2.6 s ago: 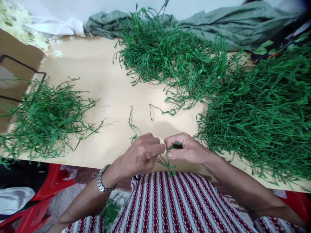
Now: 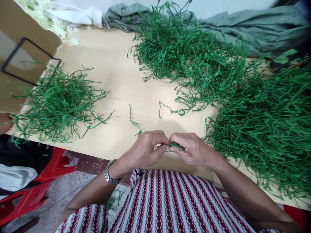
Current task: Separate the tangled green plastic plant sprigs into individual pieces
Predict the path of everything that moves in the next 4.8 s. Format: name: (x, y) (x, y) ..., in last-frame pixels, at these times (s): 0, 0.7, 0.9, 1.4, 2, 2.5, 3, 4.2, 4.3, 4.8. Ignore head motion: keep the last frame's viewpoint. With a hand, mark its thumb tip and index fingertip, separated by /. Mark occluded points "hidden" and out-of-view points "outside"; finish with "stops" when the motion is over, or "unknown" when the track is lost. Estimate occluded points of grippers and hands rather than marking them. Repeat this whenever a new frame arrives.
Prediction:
green plastic sprig strand: (163, 146) (163, 141) (163, 140) (163, 143) (166, 140) (167, 146) (165, 147) (165, 134) stops
small bunch of green sprigs: (177, 146) (179, 136) (178, 139) (181, 137) (179, 138) (172, 151) (175, 149) (182, 137) (183, 137) (181, 142)
left hand: (165, 146)/(171, 151) (164, 139)/(166, 139) (164, 139)/(165, 138) (166, 139)/(167, 139) (165, 139)/(169, 141) (158, 144)/(161, 151) (164, 148)/(165, 153) (171, 129)/(168, 129) (171, 129)/(168, 129) (164, 123)/(160, 127)
right hand: (176, 147)/(175, 150) (170, 138)/(168, 139) (168, 141)/(165, 141) (168, 142)/(167, 141) (170, 140)/(171, 141) (179, 144)/(173, 149) (181, 147)/(173, 151) (169, 138)/(167, 133) (169, 138)/(169, 135) (171, 144)/(172, 148)

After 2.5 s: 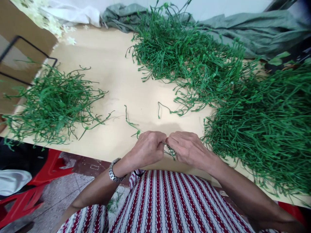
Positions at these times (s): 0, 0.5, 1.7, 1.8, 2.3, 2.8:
green plastic sprig strand: (167, 146) (165, 148) (164, 135) (165, 135) (165, 137) (167, 127)
small bunch of green sprigs: (172, 151) (175, 150) (181, 138) (182, 138) (181, 142) (188, 127)
left hand: (158, 145)/(161, 151) (163, 149)/(164, 153) (171, 130)/(168, 130) (171, 130)/(168, 130) (163, 123)/(159, 127) (170, 124)/(166, 128)
right hand: (178, 144)/(172, 150) (181, 148)/(173, 151) (169, 138)/(167, 133) (169, 139)/(168, 136) (171, 144)/(172, 148) (177, 126)/(175, 128)

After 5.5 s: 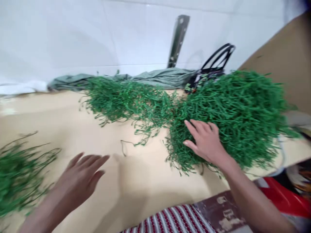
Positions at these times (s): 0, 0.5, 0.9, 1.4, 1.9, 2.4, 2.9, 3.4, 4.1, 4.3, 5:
single bent green sprig: (124, 146) (124, 152) (144, 146) (159, 178) hidden hidden hidden hidden hidden hidden hidden
long branching green sprig strand: hidden hidden hidden hidden hidden (118, 145) (92, 171) (100, 152) (57, 205) (35, 213) (104, 217)
left hand: (105, 166)/(112, 156) (119, 146)/(122, 150) (137, 146)/(141, 148) (154, 171)/(157, 178) (143, 135)/(143, 129) (110, 157)/(117, 151) (81, 182)/(87, 177) (97, 156)/(103, 142) (47, 175)/(49, 175) (20, 184)/(17, 184) (86, 194)/(92, 194)
right hand: (183, 139)/(184, 123) (196, 147)/(193, 131) (178, 163)/(170, 159) (160, 170)/(150, 162) (217, 121)/(215, 122) (153, 148)/(148, 146) (147, 141)/(144, 135) (141, 156)/(138, 151) (137, 134)/(134, 132) (136, 138)/(133, 136) (134, 196)/(123, 182)

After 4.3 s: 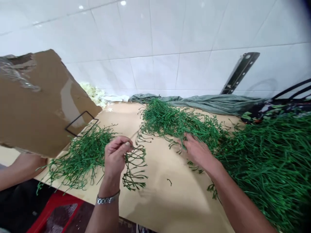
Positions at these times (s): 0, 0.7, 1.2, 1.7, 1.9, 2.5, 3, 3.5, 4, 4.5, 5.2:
long branching green sprig strand: (135, 165) (163, 193) (167, 176) (172, 176) (172, 175) (170, 180) (160, 177) (164, 181) (176, 209) (159, 189) (167, 183)
few green plastic sprigs: hidden hidden hidden hidden hidden (196, 181) (202, 196) (202, 216) (201, 207) (199, 187) (210, 224)
left hand: (132, 147)/(132, 146) (155, 170)/(158, 172) (157, 166)/(164, 165) (178, 172)/(179, 176) (182, 175)/(181, 179) (191, 183)/(190, 188) (189, 191)/(190, 198) (199, 216)/(191, 226) (201, 212)/(201, 221) (192, 186)/(194, 191) (191, 205)/(189, 217)
right hand: (183, 149)/(180, 146) (187, 192)/(176, 178) (191, 176)/(189, 179) (196, 168)/(190, 157) (204, 179)/(200, 154) (193, 184)/(189, 179) (195, 198)/(191, 191) (202, 217)/(212, 229) (203, 207)/(205, 223) (191, 191)/(190, 185) (219, 220)/outside

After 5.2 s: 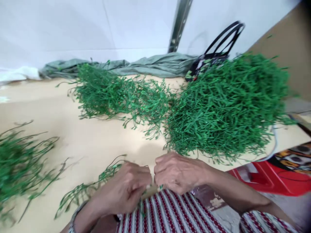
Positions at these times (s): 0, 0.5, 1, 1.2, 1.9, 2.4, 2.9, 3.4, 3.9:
long branching green sprig strand: (114, 175) (139, 155) (131, 161) (129, 160) (119, 163) (129, 166) (132, 172) (128, 175) (131, 179)
small bunch of green sprigs: hidden hidden hidden hidden hidden (149, 159) (154, 157) (150, 160) (151, 178)
left hand: (144, 180)/(141, 194) (141, 145)/(141, 151) (135, 145)/(134, 153) (129, 148)/(128, 157) (120, 144)/(122, 147) (131, 147)/(131, 152) (131, 149)/(129, 151) (135, 157)/(135, 156) (134, 171)/(139, 184)
right hand: (167, 179)/(170, 188) (197, 119)/(194, 108) (156, 134)/(153, 125) (141, 128)/(143, 123) (133, 142)/(127, 141) (136, 152)/(133, 153) (135, 155)/(132, 159) (135, 156)/(135, 161) (148, 165)/(151, 173)

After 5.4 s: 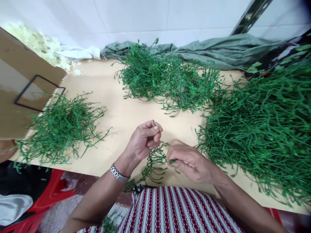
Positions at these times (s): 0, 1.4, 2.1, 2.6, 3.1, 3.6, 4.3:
long branching green sprig strand: (154, 162) (151, 165) (152, 175) (150, 174) (154, 162) (158, 163) (157, 162)
small bunch of green sprigs: (173, 162) (170, 146) (176, 165) (179, 172) (174, 143) (172, 146) (174, 147)
left hand: (163, 128)/(160, 130) (165, 152)/(161, 152) (166, 176)/(153, 172) (163, 175)/(154, 176) (162, 144)/(164, 144) (168, 146)/(165, 139) (167, 152)/(162, 147)
right hand: (173, 163)/(172, 169) (166, 147)/(166, 151) (166, 172)/(169, 180) (171, 171)/(179, 179) (169, 146)/(165, 147) (161, 151)/(160, 146) (167, 148)/(164, 147)

